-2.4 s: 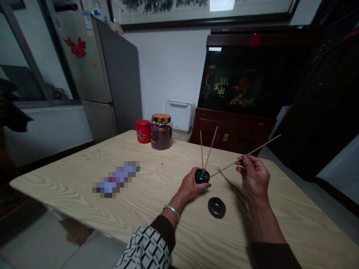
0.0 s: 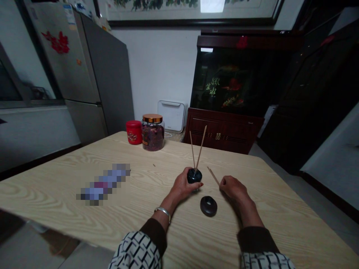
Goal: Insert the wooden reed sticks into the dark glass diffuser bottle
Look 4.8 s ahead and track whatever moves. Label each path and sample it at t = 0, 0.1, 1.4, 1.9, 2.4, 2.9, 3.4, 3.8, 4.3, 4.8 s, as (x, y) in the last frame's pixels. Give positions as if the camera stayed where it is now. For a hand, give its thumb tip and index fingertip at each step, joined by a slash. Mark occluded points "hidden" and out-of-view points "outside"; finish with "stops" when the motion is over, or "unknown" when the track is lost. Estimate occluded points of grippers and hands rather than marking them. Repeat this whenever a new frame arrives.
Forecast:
wooden reed stick: (219, 183) (219, 184) (201, 149) stops
wooden reed stick: (217, 184) (217, 184) (217, 184) (216, 186) (216, 186) (235, 149) (221, 145) (205, 147) stops
wooden reed stick: (209, 187) (209, 187) (209, 187) (209, 187) (209, 187) (209, 187) (209, 187) (209, 187) (214, 190) (219, 185)
right hand: (223, 186)/(222, 187) (223, 186)/(223, 188) (210, 161)/(211, 164) (221, 187)/(222, 188) (221, 187)/(220, 189) (231, 154)/(233, 152) (213, 152)/(217, 150) (203, 166)/(204, 167) (222, 189)/(222, 192) (220, 178)/(221, 179)

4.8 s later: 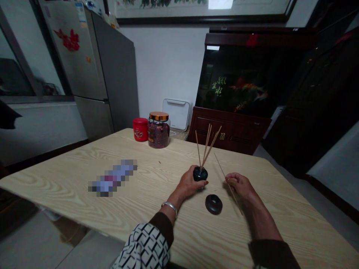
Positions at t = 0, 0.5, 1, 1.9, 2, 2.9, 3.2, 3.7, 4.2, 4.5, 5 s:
dark glass diffuser bottle: (200, 176) (199, 175) (199, 175) (202, 166) (204, 169) (204, 169) (204, 169) (203, 164) (203, 172) (200, 179) (199, 177)
round dark bottle cap: (214, 204) (214, 204) (214, 204) (214, 204) (214, 204) (214, 204) (214, 204) (214, 204) (214, 204) (214, 204) (210, 157)
wooden reed stick: (228, 183) (238, 149) (214, 142) hidden hidden hidden hidden hidden hidden hidden hidden
bunch of wooden reed sticks: hidden hidden hidden (209, 140) (209, 140) (209, 140) (209, 140) (208, 136) (233, 178) (227, 189) (212, 192)
left hand: (207, 183)/(201, 170) (208, 184)/(201, 170) (208, 184)/(201, 169) (195, 179)/(191, 164) (193, 177)/(189, 164) (182, 158)/(182, 114) (184, 155)/(186, 127) (210, 172)/(201, 155) (207, 177)/(204, 164) (206, 186)/(202, 169) (205, 186)/(202, 169)
right hand: (226, 178)/(227, 178) (231, 155)/(234, 153) (211, 155)/(213, 153) (205, 170)/(211, 159) (211, 170)/(215, 162) (288, 157)/(285, 114) (264, 156)/(256, 128) (201, 149)/(202, 153) (239, 180)/(240, 185) (222, 194)/(224, 186) (210, 156)/(214, 151)

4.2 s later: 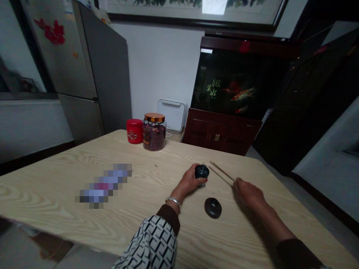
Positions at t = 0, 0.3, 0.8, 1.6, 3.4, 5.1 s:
dark glass diffuser bottle: (201, 174) (199, 182) (198, 180) (199, 180) (200, 184) (201, 180)
round dark bottle cap: (213, 207) (213, 207) (209, 160) (201, 165) (204, 170) (203, 168)
bunch of wooden reed sticks: (231, 179) (227, 192) (245, 211) stops
left hand: (206, 180)/(202, 166) (205, 189)/(201, 172) (204, 189)/(201, 172) (203, 189)/(201, 175) (199, 205)/(194, 184) (209, 188)/(203, 175)
right hand: (236, 181)/(237, 186) (221, 196)/(222, 188) (210, 160)/(213, 154) (192, 169)/(204, 163) (218, 187)/(217, 191) (197, 172)/(204, 167)

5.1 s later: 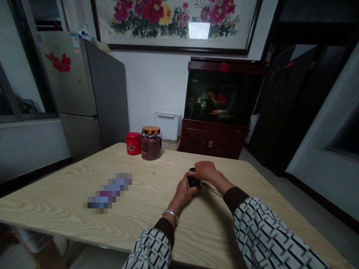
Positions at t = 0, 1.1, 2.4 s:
round dark bottle cap: (194, 171) (194, 170) (202, 169)
right hand: (188, 175)/(195, 170) (200, 178)/(189, 171) (201, 176)/(203, 165)

